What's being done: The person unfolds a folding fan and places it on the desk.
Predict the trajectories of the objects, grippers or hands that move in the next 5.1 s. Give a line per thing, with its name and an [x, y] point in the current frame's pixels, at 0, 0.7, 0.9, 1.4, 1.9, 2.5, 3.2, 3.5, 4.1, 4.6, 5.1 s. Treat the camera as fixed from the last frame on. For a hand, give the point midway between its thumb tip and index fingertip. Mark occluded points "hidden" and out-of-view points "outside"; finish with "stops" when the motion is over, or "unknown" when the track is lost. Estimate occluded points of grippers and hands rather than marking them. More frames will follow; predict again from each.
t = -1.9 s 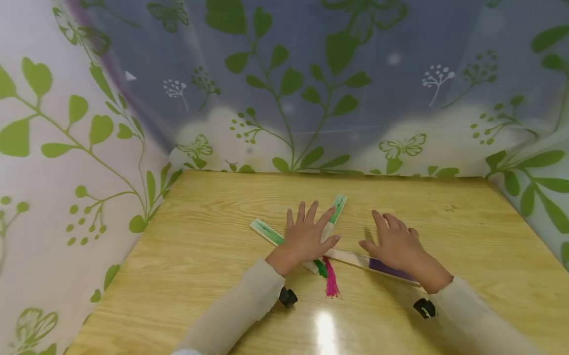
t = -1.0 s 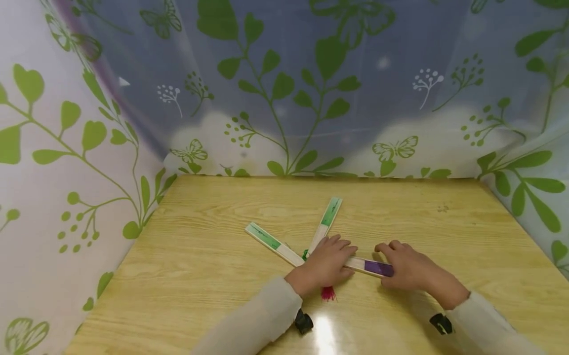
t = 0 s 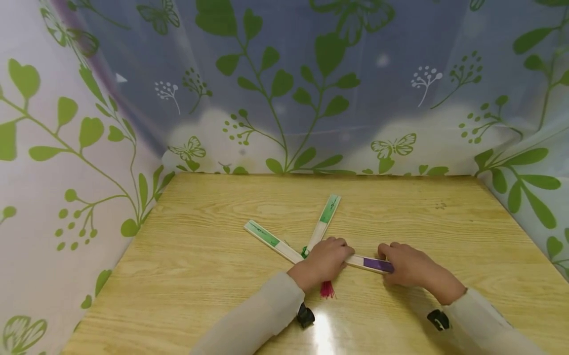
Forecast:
purple folding fan with pink tassel: [365, 262] [366, 260] [366, 259] [362, 262] [352, 252] [337, 234] [327, 230] [324, 228] [320, 229] [317, 228] [320, 223]
left hand: [347, 255] [349, 254] [350, 256] [346, 259] [336, 257] [329, 244] [323, 241] [320, 240] [315, 240] stops
right hand: [377, 266] [382, 262] [383, 259] [379, 253] [369, 223] [348, 219] [330, 229] [327, 230] [323, 229] [321, 229] [328, 228]

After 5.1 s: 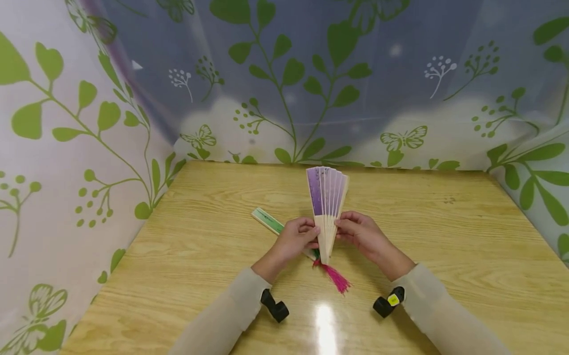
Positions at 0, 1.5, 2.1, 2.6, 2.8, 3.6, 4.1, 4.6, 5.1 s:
purple folding fan with pink tassel: [326, 212] [324, 204] [322, 200] [321, 198] [321, 196] [323, 194] [326, 194] stops
left hand: [318, 226] [308, 218] [304, 216] stops
right hand: [334, 218] [342, 219] [346, 215] [348, 214] [348, 212] [352, 208] [356, 208] stops

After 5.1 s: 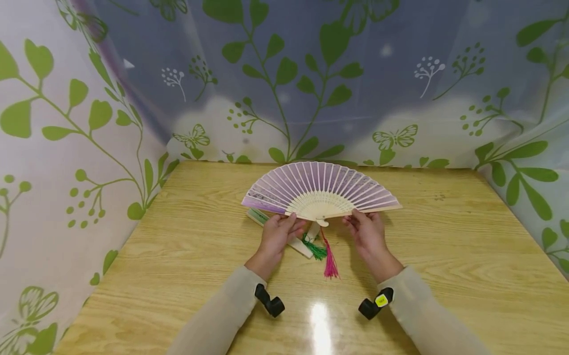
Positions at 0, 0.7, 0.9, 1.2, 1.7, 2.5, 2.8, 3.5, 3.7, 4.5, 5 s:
purple folding fan with pink tassel: [321, 189] [334, 184] [344, 184] [363, 187] [392, 191] [409, 202] [411, 203] [416, 199] [418, 201] stops
left hand: [296, 212] [305, 203] [313, 199] [328, 195] [354, 192] [372, 198] [373, 198] [374, 190] [380, 190] [369, 183] [343, 181]
right hand: [353, 207] [361, 208] [368, 208] [384, 210] [409, 210] [431, 216] [430, 218] [434, 219] [433, 219] [415, 200] [375, 191]

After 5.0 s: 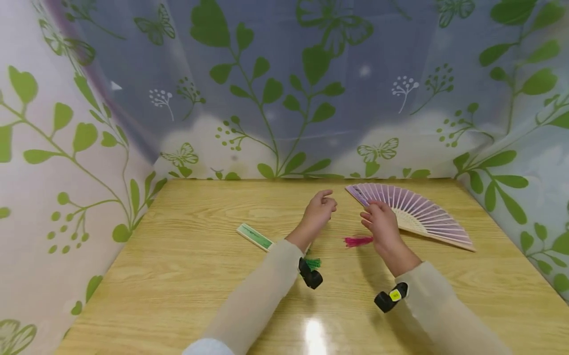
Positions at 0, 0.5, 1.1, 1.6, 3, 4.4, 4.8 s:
green folding fan with green tassel: [313, 224] [313, 224] [313, 224] [313, 227] [311, 223] [309, 230] [306, 241]
left hand: [331, 194] [308, 206] [309, 221] [309, 228] [308, 233] [307, 241] [301, 255]
right hand: [362, 203] [338, 204] [325, 205] [315, 212] [312, 209] [313, 213] [310, 224]

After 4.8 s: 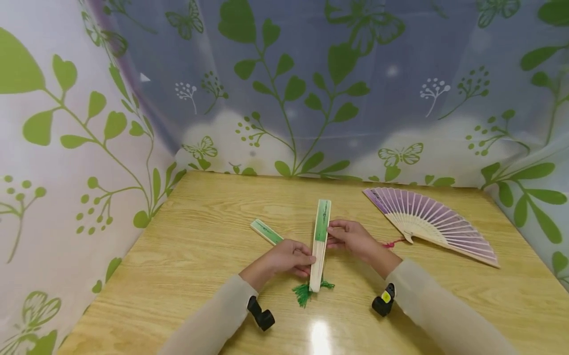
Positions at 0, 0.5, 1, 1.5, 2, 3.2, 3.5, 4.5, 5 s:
green folding fan with green tassel: [320, 243] [322, 248] [320, 249] [320, 246] [318, 232] [309, 210] [304, 206] [311, 198] [325, 200]
left hand: [314, 255] [317, 261] [313, 259] [312, 256] [305, 246] [290, 228] [286, 226] [286, 213] [293, 208]
right hand: [324, 225] [324, 231] [324, 232] [327, 230] [334, 228] [345, 224] [344, 224] [348, 225] [354, 231]

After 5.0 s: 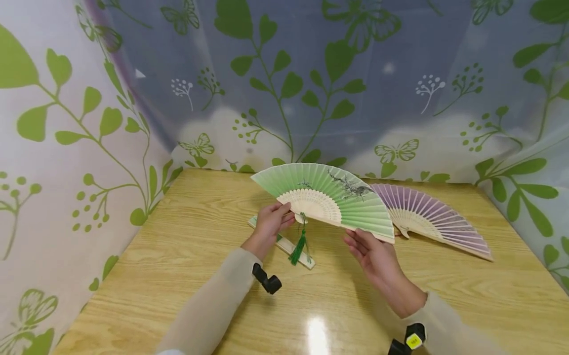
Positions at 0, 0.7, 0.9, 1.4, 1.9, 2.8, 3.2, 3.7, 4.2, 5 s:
green folding fan with green tassel: [322, 196] [339, 211] [345, 219] [349, 221] [351, 221] [358, 226] stops
left hand: [290, 204] [305, 212] [308, 215] [316, 222] [318, 226] [320, 228] [319, 227] [317, 212] [297, 214] [269, 228]
right hand: [351, 226] [364, 246] [364, 253] [375, 258] [365, 250] [359, 271] [358, 269] [352, 243] [319, 230] [284, 235]

